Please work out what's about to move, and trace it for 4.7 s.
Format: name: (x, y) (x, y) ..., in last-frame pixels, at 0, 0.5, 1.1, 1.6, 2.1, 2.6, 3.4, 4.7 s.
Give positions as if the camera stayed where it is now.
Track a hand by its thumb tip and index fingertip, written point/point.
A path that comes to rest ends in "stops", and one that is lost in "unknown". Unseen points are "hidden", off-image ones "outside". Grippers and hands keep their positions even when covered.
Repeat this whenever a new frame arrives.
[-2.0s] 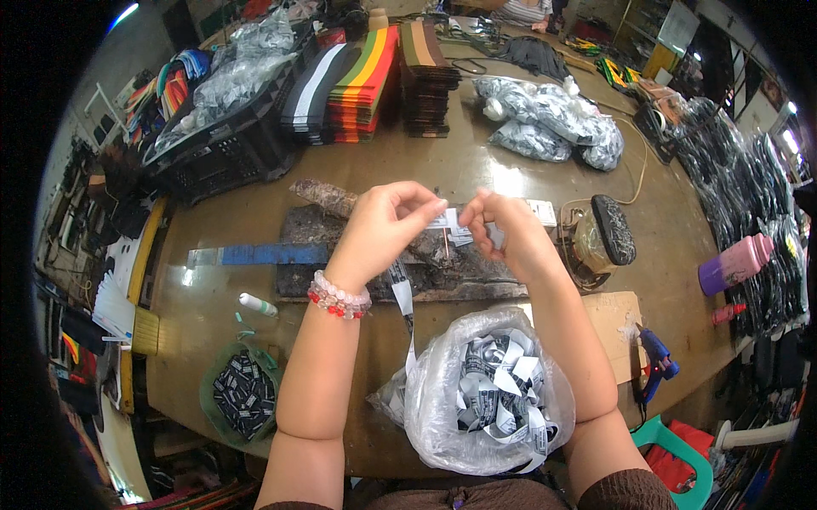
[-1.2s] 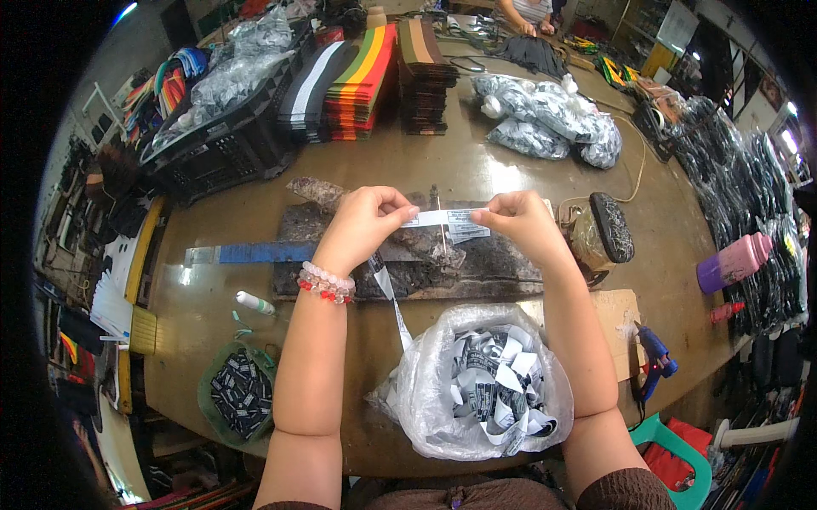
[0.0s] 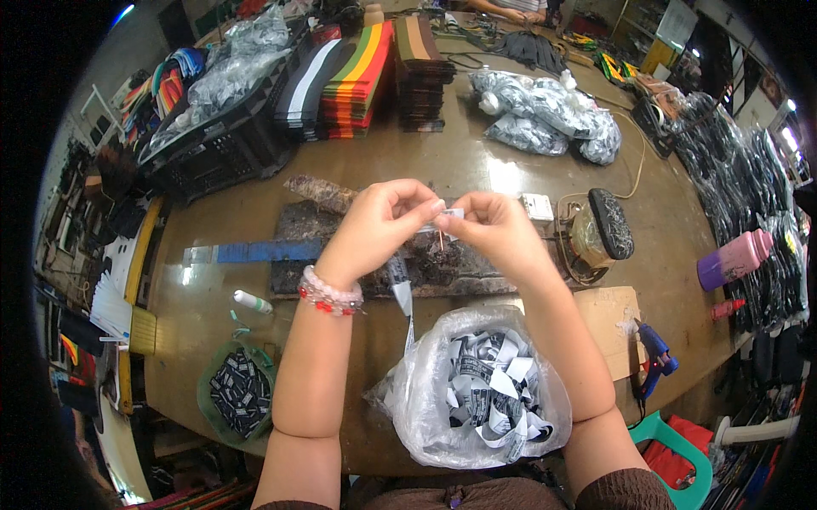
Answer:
black and white printed label ribbon: (401, 283) (395, 270) (410, 249) (302, 373) (406, 282) (396, 266) (394, 265) (406, 261)
left hand: (437, 206)/(434, 213) (416, 203)/(410, 206) (406, 215)/(412, 226) (76, 325)/(69, 299) (428, 203)/(422, 207) (419, 208)/(408, 213) (422, 208)/(417, 216) (419, 205)/(413, 208)
right hand: (443, 215)/(454, 223) (468, 209)/(478, 222) (457, 238)/(463, 225) (578, 375)/(590, 344) (452, 204)/(451, 218) (446, 205)/(450, 214) (466, 208)/(476, 218) (451, 206)/(456, 216)

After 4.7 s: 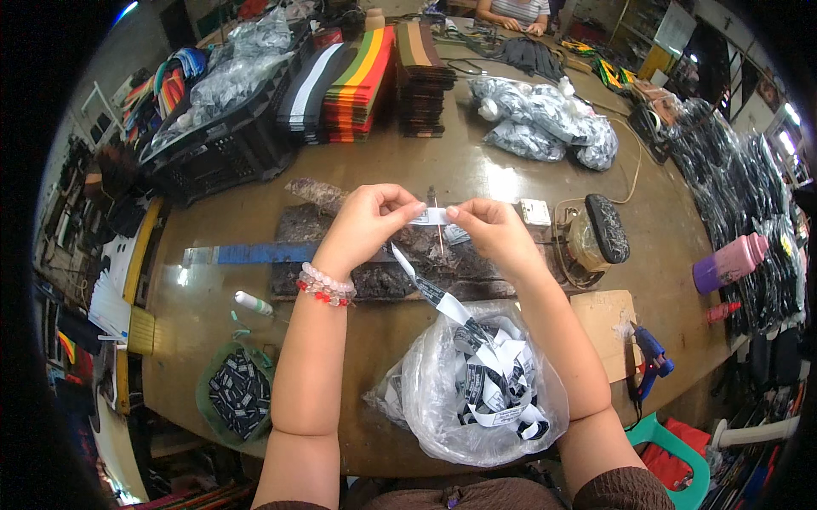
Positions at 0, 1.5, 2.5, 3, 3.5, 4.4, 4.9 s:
black and white printed label ribbon: (406, 264) (400, 266) (412, 265) (411, 267) (528, 274) hidden hidden
left hand: (420, 209)/(413, 212) (415, 211)/(407, 216) (426, 208)/(420, 212) (430, 200)/(427, 207) (490, 321)/(489, 285) (517, 371)/(511, 344) (560, 421)/(575, 404)
right hand: (451, 211)/(456, 221) (471, 217)/(482, 227) (448, 211)/(453, 220) (469, 194)/(467, 212) (582, 229)/(572, 230) (590, 327)/(584, 288) (582, 332)/(563, 296)

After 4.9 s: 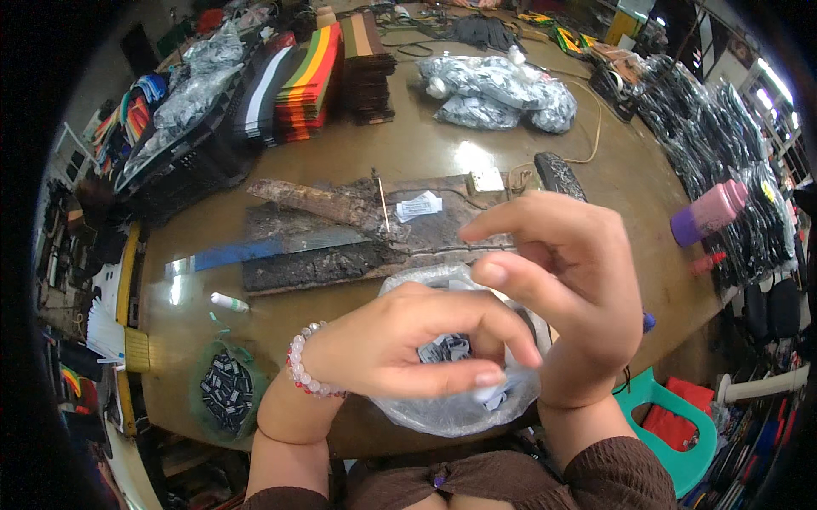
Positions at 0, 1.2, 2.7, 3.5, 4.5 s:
black and white printed label ribbon: hidden (360, 258) (333, 259) (334, 258) (341, 263)
left hand: (498, 379)/(513, 359) (376, 196)/(365, 212) (361, 190)/(356, 196) (358, 195)/(348, 200) (368, 192)/(357, 199)
right hand: (486, 275)/(484, 246) (403, 186)/(414, 192) (408, 181)/(422, 189) (412, 186)/(428, 195) (399, 194)/(402, 204)

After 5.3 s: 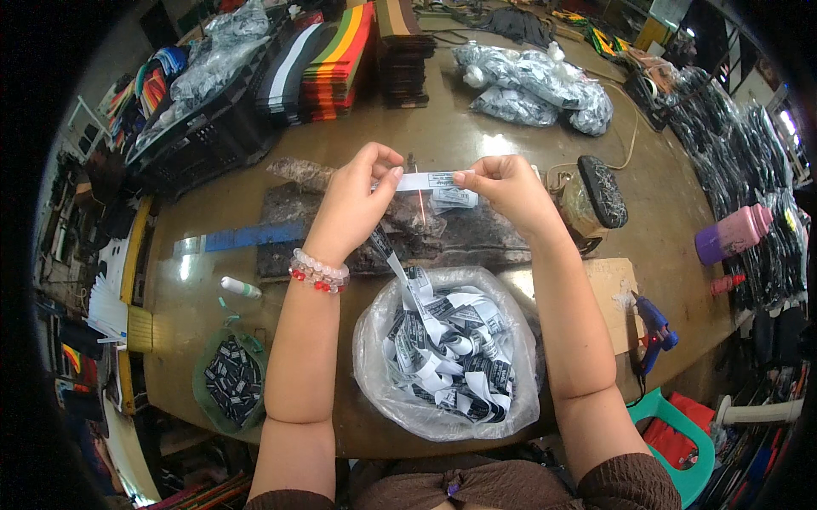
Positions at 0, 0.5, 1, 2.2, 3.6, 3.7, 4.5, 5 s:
clear plastic bag of labels: (447, 353) (447, 353) (447, 353) (447, 353) (494, 405) (484, 392) (510, 399) (513, 370)
small stack of cut white labels: (454, 198) (450, 200) (442, 201) (249, 385) stops
left hand: (399, 173)/(394, 166) (415, 171)/(416, 161) (459, 362)/(463, 354) (334, 445)/(361, 437) (373, 404)/(372, 371) (377, 410)/(379, 370) outside/(350, 396) (518, 420)/(509, 311)
right hand: (452, 178)/(464, 188) (455, 202)/(464, 183) (456, 203)/(459, 191) (347, 482)/(342, 476) (545, 383)/(560, 318) (530, 388)/(533, 334) (630, 348)/(613, 313) (571, 395)/(595, 329)

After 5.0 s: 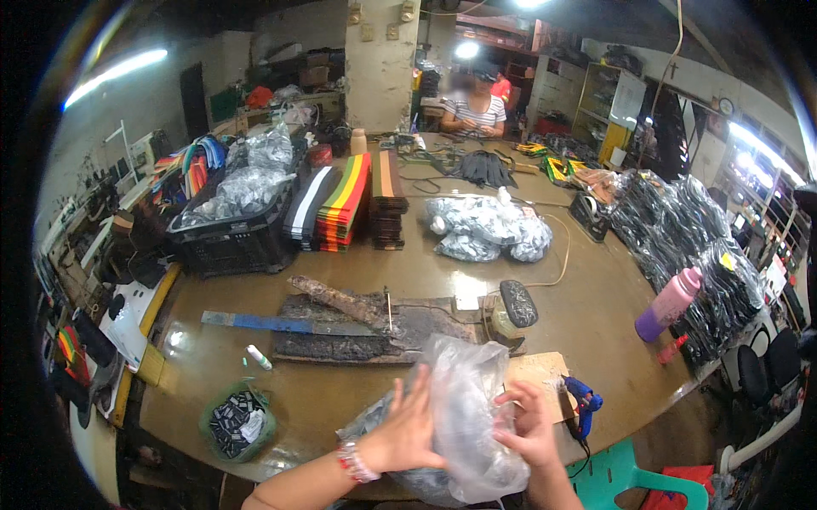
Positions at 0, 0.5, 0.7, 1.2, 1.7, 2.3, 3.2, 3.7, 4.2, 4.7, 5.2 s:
clear plastic bag of labels: (453, 427) (434, 425) (432, 430) (433, 468) (438, 460) (473, 410) (467, 414) (460, 419) (454, 433) (457, 429) (487, 299)
left hand: (458, 461)/(443, 380) (472, 440)/(474, 401) (455, 430)/(455, 395) outside (476, 500)/(477, 489) (406, 443)/(414, 443) (477, 449)/(474, 415) (470, 433)/(459, 419) (450, 426)/(447, 405) (420, 418)/(425, 393) (381, 384)/(390, 363)
right hand: (496, 439)/(509, 391) (420, 441)/(414, 431) (457, 438)/(452, 422) (420, 466)/(419, 428) (441, 451)/(434, 442) (508, 389)/(508, 386) (480, 391)/(489, 393) (464, 407)/(476, 401) (463, 428)/(465, 400) (493, 436)/(507, 407) (542, 323)/(543, 290)

